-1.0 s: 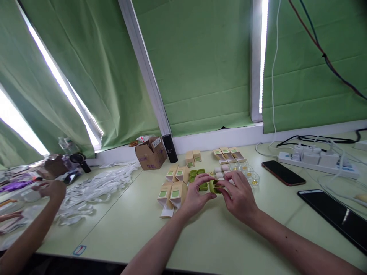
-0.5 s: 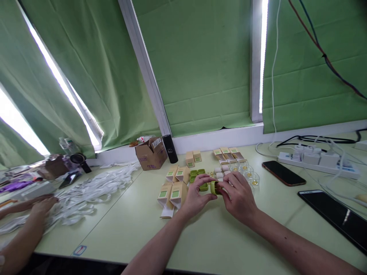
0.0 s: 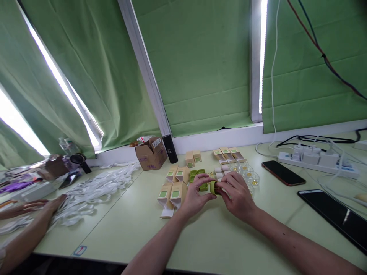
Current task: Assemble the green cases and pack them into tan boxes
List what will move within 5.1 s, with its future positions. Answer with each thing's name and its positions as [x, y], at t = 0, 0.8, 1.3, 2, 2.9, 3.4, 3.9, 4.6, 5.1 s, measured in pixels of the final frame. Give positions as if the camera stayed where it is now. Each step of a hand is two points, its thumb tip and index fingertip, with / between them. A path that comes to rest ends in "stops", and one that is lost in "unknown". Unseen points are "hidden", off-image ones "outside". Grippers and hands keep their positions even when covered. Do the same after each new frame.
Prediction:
left hand: [217, 197]/[215, 182] [211, 189]/[209, 179] [210, 186]/[209, 188] [210, 185]/[208, 189] [209, 184]/[207, 188] [200, 180]/[201, 180] [212, 193]/[211, 177] [211, 190]/[212, 178] [211, 190]/[212, 178]
right hand: [220, 187]/[216, 188] [219, 189]/[215, 178] [218, 190]/[215, 181] [217, 190]/[215, 181] [218, 190]/[215, 180] [219, 188]/[217, 178] [221, 189]/[215, 176] [220, 190]/[213, 185] [219, 190]/[211, 185]

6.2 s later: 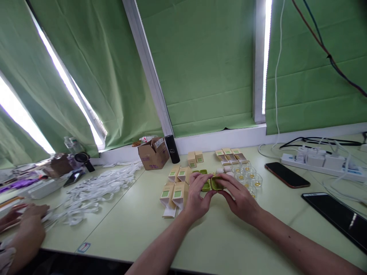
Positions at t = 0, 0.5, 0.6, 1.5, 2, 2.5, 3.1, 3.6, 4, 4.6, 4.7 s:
green plastic case: [216, 183] [214, 185] [214, 185] [214, 184] [205, 176] [206, 176] [207, 177] [209, 180] [212, 182] [214, 185] [214, 185]
white rounded insert: hidden hidden hidden hidden hidden [231, 187] [225, 179] [225, 180] [222, 182] [221, 186] [221, 185]
left hand: [215, 190]/[214, 177] [210, 181]/[210, 192] [211, 181]/[211, 193] [216, 190]/[214, 177] [204, 181]/[202, 169] [205, 181]/[203, 169] [205, 179]/[203, 171] [207, 178]/[208, 173] [210, 181]/[209, 177] [215, 184]/[212, 179] [215, 184]/[212, 180]
right hand: [223, 190]/[214, 180] [222, 192]/[216, 179] [222, 192]/[216, 179] [227, 182]/[222, 177] [236, 189]/[235, 187] [234, 188]/[233, 185] [228, 179]/[224, 174] [225, 182]/[222, 174] [221, 183]/[219, 177] [219, 185]/[216, 182] [219, 185]/[216, 182]

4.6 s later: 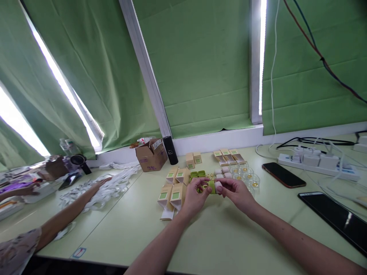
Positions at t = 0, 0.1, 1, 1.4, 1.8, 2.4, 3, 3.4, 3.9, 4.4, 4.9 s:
left hand: [212, 186]/[210, 181] [212, 186]/[209, 182] [216, 194]/[213, 179] [214, 189]/[213, 176] [216, 189]/[216, 178] [216, 188]/[216, 179] [217, 188]/[212, 182] [216, 188]/[211, 183] [219, 191]/[215, 179] [219, 189]/[216, 181] [214, 186]/[213, 176]

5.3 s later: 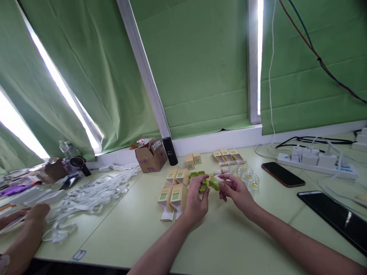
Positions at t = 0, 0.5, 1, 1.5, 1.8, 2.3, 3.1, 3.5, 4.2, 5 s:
green plastic case: [213, 183] [212, 183] [200, 178] [200, 178] [201, 178] [199, 177] [197, 173] [202, 171] [206, 178] [211, 180]
white rounded insert: [212, 183] [209, 180] [205, 178] [205, 177] [206, 177] [205, 177] [202, 171] [207, 170] [213, 179] [216, 181]
clear plastic cover: [249, 194] [249, 194] [249, 194] [245, 193] [222, 197] [217, 198] [213, 183] [220, 179] stops
left hand: [207, 189]/[208, 177] [211, 189]/[210, 177] [199, 176]/[204, 181] [199, 177]/[203, 183] [200, 177]/[203, 183] [200, 176]/[202, 182] [197, 171]/[199, 178] [201, 167]/[204, 180] [209, 176]/[209, 181] [213, 180]/[213, 182]
right hand: [219, 182]/[218, 179] [221, 180]/[218, 187] [229, 175]/[227, 177] [256, 194]/[250, 198] [233, 198]/[229, 203] [222, 205]/[218, 193] [216, 181]/[212, 183] [226, 171]/[220, 180] [220, 183]/[220, 175] [219, 185]/[219, 176]

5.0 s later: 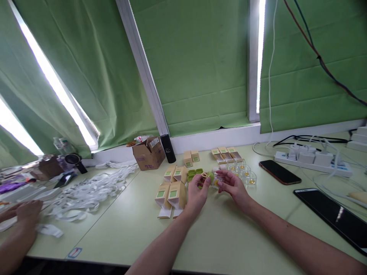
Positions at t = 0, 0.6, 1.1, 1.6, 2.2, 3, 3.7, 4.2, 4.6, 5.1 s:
green plastic case: [209, 178] [211, 178] [213, 175] [213, 176] [215, 175] [213, 178] [220, 190] [221, 194] [221, 193] [222, 198]
clear plastic cover: [217, 180] [217, 180] [216, 178] [214, 180] [216, 178] [215, 180] [221, 196] [222, 201] [221, 201] [222, 204]
left hand: [211, 177]/[210, 180] [207, 176]/[205, 171] [215, 182]/[207, 173] [212, 180]/[208, 173] [207, 177]/[204, 170] [217, 184]/[210, 173] [221, 200]/[220, 186] [223, 206]/[221, 193] [224, 201]/[220, 190] [207, 178]/[208, 180]
right hand: [217, 183]/[217, 173] [218, 182]/[217, 173] [217, 181]/[219, 169] [216, 180]/[214, 171] [222, 175]/[218, 170] [216, 182]/[220, 169] [234, 167]/[234, 162] [231, 165]/[223, 163] [218, 161]/[221, 165] [216, 158]/[217, 161]

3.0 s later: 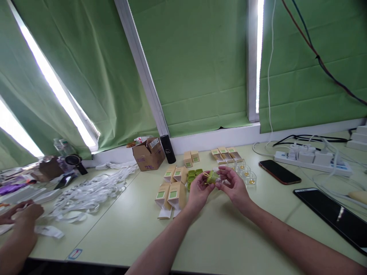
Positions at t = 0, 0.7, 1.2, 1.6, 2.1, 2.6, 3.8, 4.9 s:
green plastic case: [212, 178] [219, 191] [220, 195] [220, 193] [221, 198] stops
clear plastic cover: [214, 180] [221, 196] [222, 201] [221, 201] [222, 204] stops
tan paper box: [215, 154] [215, 154] [215, 154] [215, 154] [215, 153] [199, 156] [217, 182] [213, 174]
left hand: [217, 185]/[209, 173] [221, 201]/[220, 187] [223, 206]/[220, 193] [223, 202]/[220, 191] [207, 179]/[208, 181] [194, 168]/[201, 169] [206, 186]/[210, 179] [209, 179]/[203, 171]
right hand: [216, 182]/[220, 169] [234, 167]/[234, 162] [231, 165]/[223, 163] [218, 161]/[221, 165] [216, 158]/[217, 161] [218, 181]/[207, 176] [230, 185]/[223, 181] [223, 182]/[222, 170]

